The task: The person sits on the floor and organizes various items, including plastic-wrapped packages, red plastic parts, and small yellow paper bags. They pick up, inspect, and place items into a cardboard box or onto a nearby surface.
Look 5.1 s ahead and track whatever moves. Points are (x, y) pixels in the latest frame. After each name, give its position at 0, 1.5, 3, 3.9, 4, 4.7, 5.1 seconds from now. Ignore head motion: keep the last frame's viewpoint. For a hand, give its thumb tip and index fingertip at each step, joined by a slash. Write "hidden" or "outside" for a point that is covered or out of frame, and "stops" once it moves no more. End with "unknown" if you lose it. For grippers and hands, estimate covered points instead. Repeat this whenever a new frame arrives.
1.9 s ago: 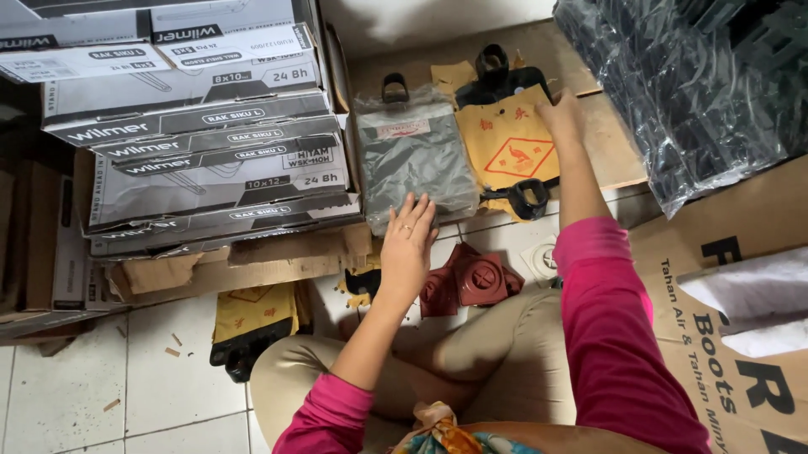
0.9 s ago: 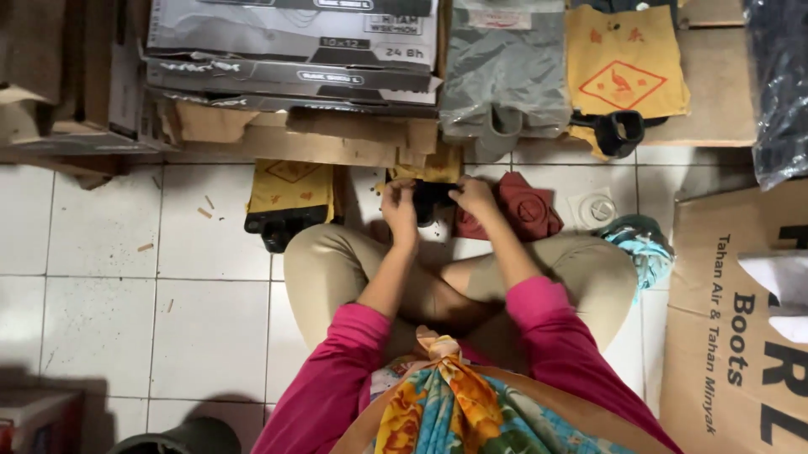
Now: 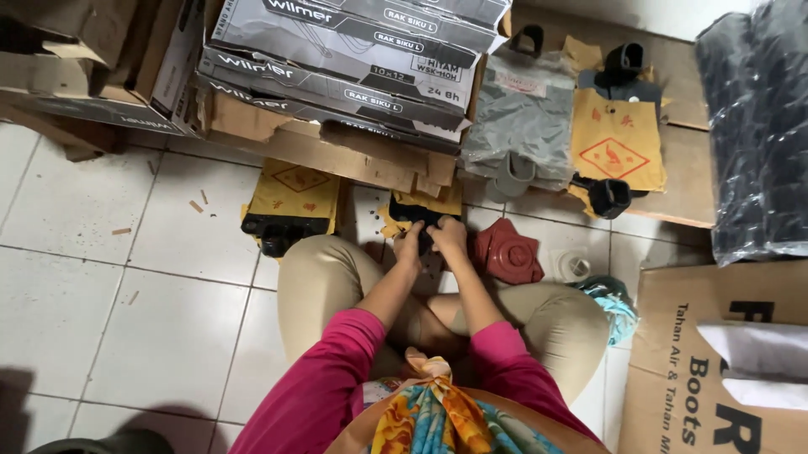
black hoe head in yellow paper sleeve: (427, 202) (594, 329) (637, 136) (622, 136) (621, 135) stops
left hand: (425, 219)/(407, 231) (558, 348)/(556, 325) (619, 169)/(596, 136) (586, 251)/(600, 205) (590, 255)/(599, 206) (582, 257)/(599, 209) (443, 221)/(439, 218)
right hand: (429, 228)/(439, 224) (619, 415)/(620, 408) (653, 183)/(655, 186) (646, 181)/(646, 186) (644, 180)/(644, 186) (648, 178)/(647, 193) (531, 228)/(540, 232)

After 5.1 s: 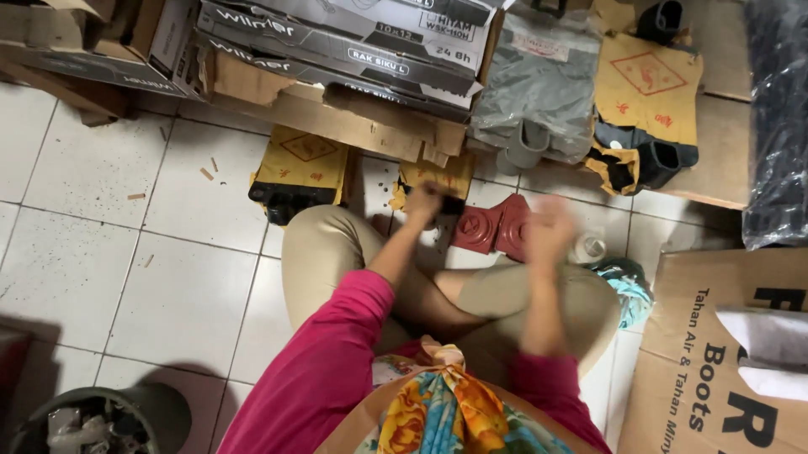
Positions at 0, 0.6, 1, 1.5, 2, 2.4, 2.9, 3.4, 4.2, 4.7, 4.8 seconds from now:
black hoe head in yellow paper sleeve: (437, 179) (435, 182) (439, 178) (453, 178) (472, 247) (508, 266) (666, 164) (682, 48) (640, 87) (645, 90) (647, 89)
left hand: (453, 194)/(450, 191) (425, 208)/(411, 199) (438, 207)/(429, 195) (441, 190)/(434, 191) (497, 233)/(519, 201) (520, 253)/(525, 241) (646, 95)/(622, 101) outside (620, 53)/(610, 42) (621, 62)/(604, 51) (614, 60)/(607, 52)
right hand: (544, 203)/(554, 207) (447, 233)/(448, 226) (447, 202)/(460, 217) (459, 201)/(467, 203) (514, 280)/(524, 261) (563, 314)/(566, 274) outside (754, 76)/(749, 77) (693, 115)/(698, 117) (699, 119)/(702, 124) (700, 119)/(704, 124)

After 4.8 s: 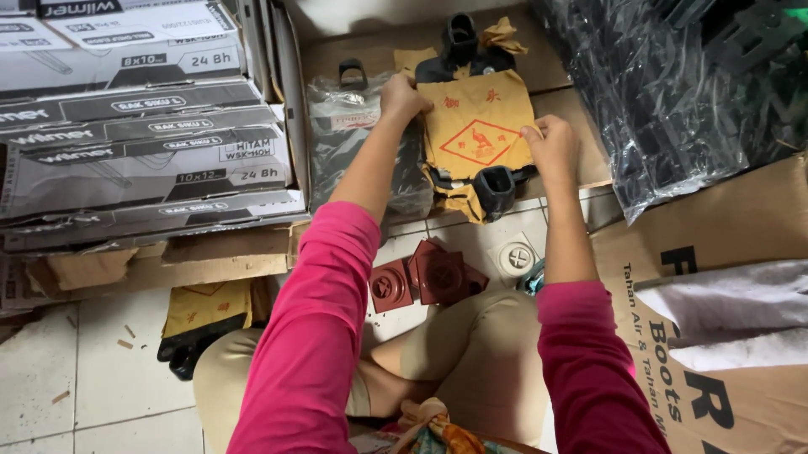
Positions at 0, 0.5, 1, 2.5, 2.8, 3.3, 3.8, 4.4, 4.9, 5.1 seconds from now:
black hoe head in yellow paper sleeve: (207, 310) (207, 310) (207, 310) (175, 322) (160, 339) outside (256, 364) (376, 297) (454, 240) (427, 266)
left hand: (431, 105)/(420, 102) (371, 197)/(374, 166) (172, 349)/(157, 343) (163, 369)/(165, 364) (155, 400)/(161, 387) outside (134, 447)/(154, 400) (265, 338)/(299, 303) (419, 286)/(396, 248) (391, 301)/(376, 265)
right hand: (525, 128)/(532, 130) (541, 186)/(554, 170) (375, 325)/(371, 317) (265, 328)/(262, 322) (303, 321)/(300, 316) (247, 355)/(240, 346) (283, 330)/(284, 304) (423, 309)/(427, 295) (526, 298)/(519, 262) (577, 312)/(535, 263)

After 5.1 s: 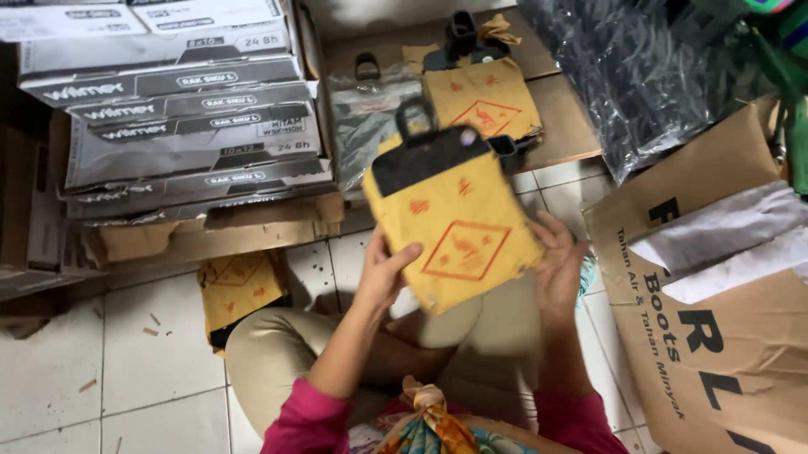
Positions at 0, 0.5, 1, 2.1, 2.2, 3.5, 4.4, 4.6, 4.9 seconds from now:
black hoe head in yellow paper sleeve: (452, 217) (434, 285) (429, 306) (509, 105) (499, 98) (483, 90) (490, 90) stops
left hand: (425, 242)/(408, 216) (393, 280)/(399, 261) (383, 292)/(399, 278) (472, 113)/(467, 109) (464, 105)/(460, 107) (447, 117)/(436, 92) (146, 343)/(131, 336) (156, 373)/(139, 368) (213, 351)/(214, 350)
right hand: (585, 242)/(545, 211) (466, 226)/(444, 167) (472, 268)/(462, 219) (519, 141)/(572, 138) (507, 130)/(554, 124) (490, 127)/(524, 124) (490, 150)/(533, 144) (505, 150)/(545, 147) (485, 186)/(517, 176)

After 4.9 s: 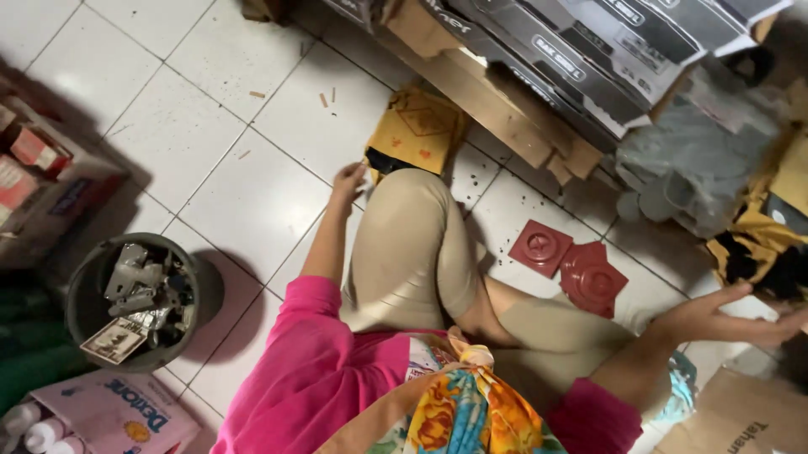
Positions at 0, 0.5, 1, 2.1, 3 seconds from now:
black hoe head in yellow paper sleeve: (415, 135) (415, 131) (415, 134) (323, 137) (573, 268)
left hand: (362, 164)/(358, 162) (379, 149)/(371, 160) (381, 152)/(382, 156) (285, 176)/(285, 176) (528, 231)/(524, 234)
right hand: (752, 286)/(805, 312) (478, 186)/(479, 172) (433, 163)/(440, 171) (372, 201)/(374, 191) (577, 251)/(605, 209)

